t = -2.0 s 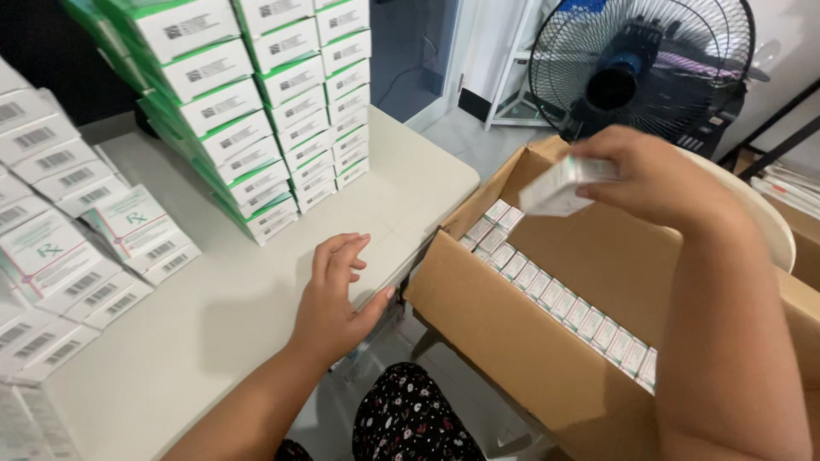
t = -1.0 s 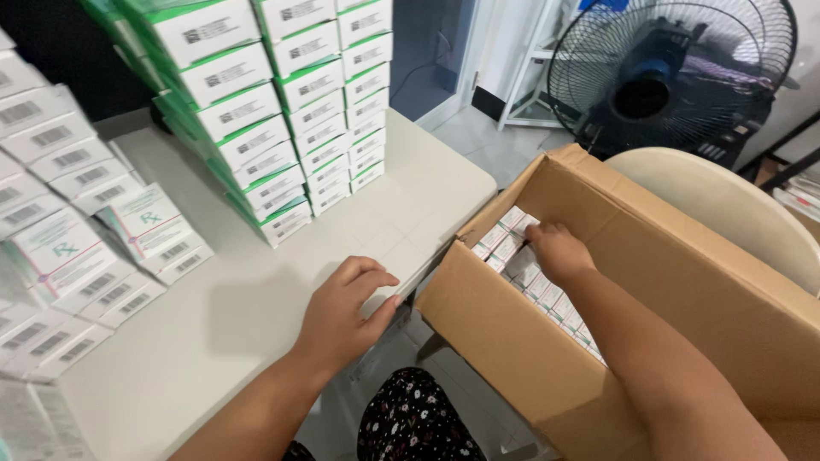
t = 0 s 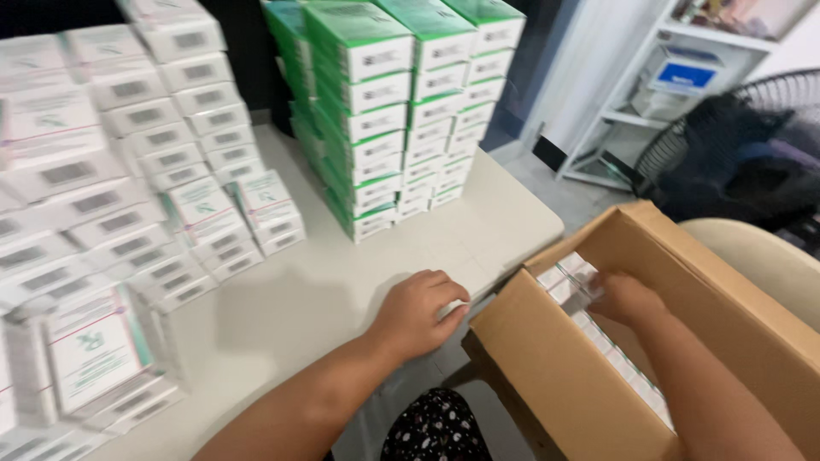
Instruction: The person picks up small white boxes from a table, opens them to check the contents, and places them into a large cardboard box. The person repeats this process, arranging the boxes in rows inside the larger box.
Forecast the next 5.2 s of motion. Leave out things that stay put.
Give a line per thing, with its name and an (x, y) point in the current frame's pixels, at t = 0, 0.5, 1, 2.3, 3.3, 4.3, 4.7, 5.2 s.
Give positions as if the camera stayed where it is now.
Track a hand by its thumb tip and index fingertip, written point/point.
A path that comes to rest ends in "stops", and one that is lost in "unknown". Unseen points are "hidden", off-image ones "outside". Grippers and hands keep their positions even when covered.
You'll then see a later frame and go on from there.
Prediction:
small white Rx medicine box: (206, 211) (206, 211) (217, 214) (489, 229) (459, 269) (476, 288) (474, 286) (468, 284)
left hand: (463, 307)/(465, 300) (389, 231)/(385, 217) (386, 242)/(383, 241) (468, 315)/(434, 227) (423, 279)/(443, 239) (460, 303)/(453, 253) (458, 295)/(455, 255) (456, 298)/(448, 253)
right hand: (590, 309)/(594, 286) (392, 262)/(383, 222) (189, 228)/(230, 190) (474, 267)/(482, 233) (493, 279)/(496, 238) (511, 296)/(523, 235) (503, 294)/(504, 242) (496, 290)/(488, 246)

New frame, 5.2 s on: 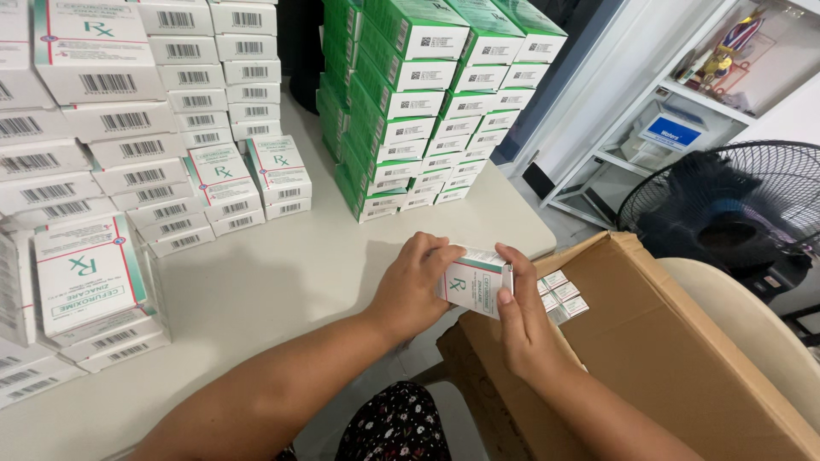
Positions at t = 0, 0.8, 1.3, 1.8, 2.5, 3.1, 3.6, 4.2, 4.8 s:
small white Rx medicine box: (475, 283) (478, 286) (482, 294) (480, 291) (479, 290) (475, 288) (617, 296) (541, 342) (557, 313)
left hand: (459, 295)/(462, 250) (476, 321)/(478, 254) (477, 330)/(481, 258) (478, 330)/(481, 258) (474, 327)/(483, 261) (472, 321)/(483, 263) (483, 317)/(483, 254) (465, 306)/(469, 246) (468, 298)/(470, 246)
right hand: (505, 291)/(501, 249) (494, 296)/(503, 250) (504, 303)/(509, 258) (509, 291)/(508, 268) (507, 287)/(504, 273) (467, 298)/(504, 238) (633, 314)/(618, 274) (556, 340)/(548, 329) (572, 300)/(563, 285)

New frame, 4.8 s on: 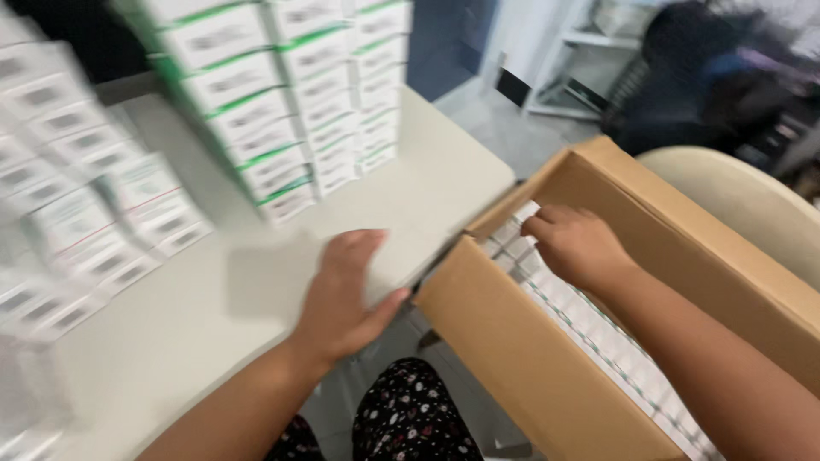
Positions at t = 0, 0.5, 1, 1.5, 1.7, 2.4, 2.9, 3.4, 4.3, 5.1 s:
small white Rx medicine box: (151, 195) (151, 195) (163, 182) (303, 179) (418, 193) (396, 258) (405, 274) (406, 288) (411, 275) (399, 279)
left hand: (402, 291)/(381, 234) (338, 242)/(330, 219) (339, 247)/(334, 230) (356, 248)/(322, 191) (381, 284)/(307, 187) (362, 284)/(377, 224) (401, 296)/(389, 231) (401, 301)/(394, 242) (391, 297)/(393, 238) (396, 303)/(397, 238)
right hand: (540, 246)/(526, 232) (197, 285)/(184, 248) (154, 218)/(214, 159) (306, 217)/(328, 166) (389, 230)/(403, 186) (434, 270)/(433, 228) (448, 283)/(440, 211) (439, 302)/(437, 230) (456, 282)/(434, 229) (390, 310)/(424, 207)

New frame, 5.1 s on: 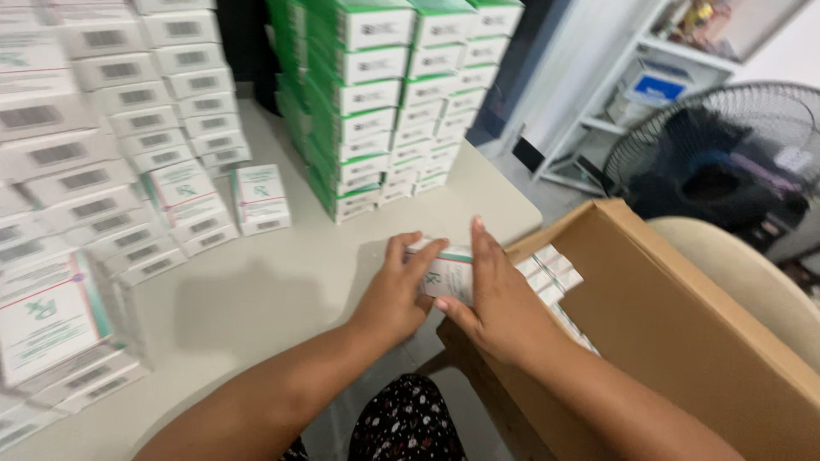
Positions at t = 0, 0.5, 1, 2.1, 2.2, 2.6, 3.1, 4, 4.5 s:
small white Rx medicine box: (446, 274) (626, 270) (559, 317) (544, 317) (550, 316) hidden hidden hidden hidden
small white Rx medicine box: (261, 197) (261, 197) (261, 197) (261, 197) (261, 197) (261, 197) (261, 197) (307, 278) (501, 254)
left hand: (433, 301)/(445, 243) (448, 299)/(438, 238) (442, 295)/(434, 228) (435, 296)/(437, 230) (438, 294)/(439, 231) (445, 294)/(450, 272) (439, 288)/(446, 261) (437, 290)/(434, 283) (462, 309)/(442, 219)
right hand: (438, 296)/(478, 214) (647, 281)/(638, 261) (579, 309)/(563, 303) (535, 326)/(536, 298) (545, 323)/(544, 289) (532, 258)/(549, 256) (299, 237)/(272, 191) (289, 289)/(294, 217) (521, 246)/(520, 223)

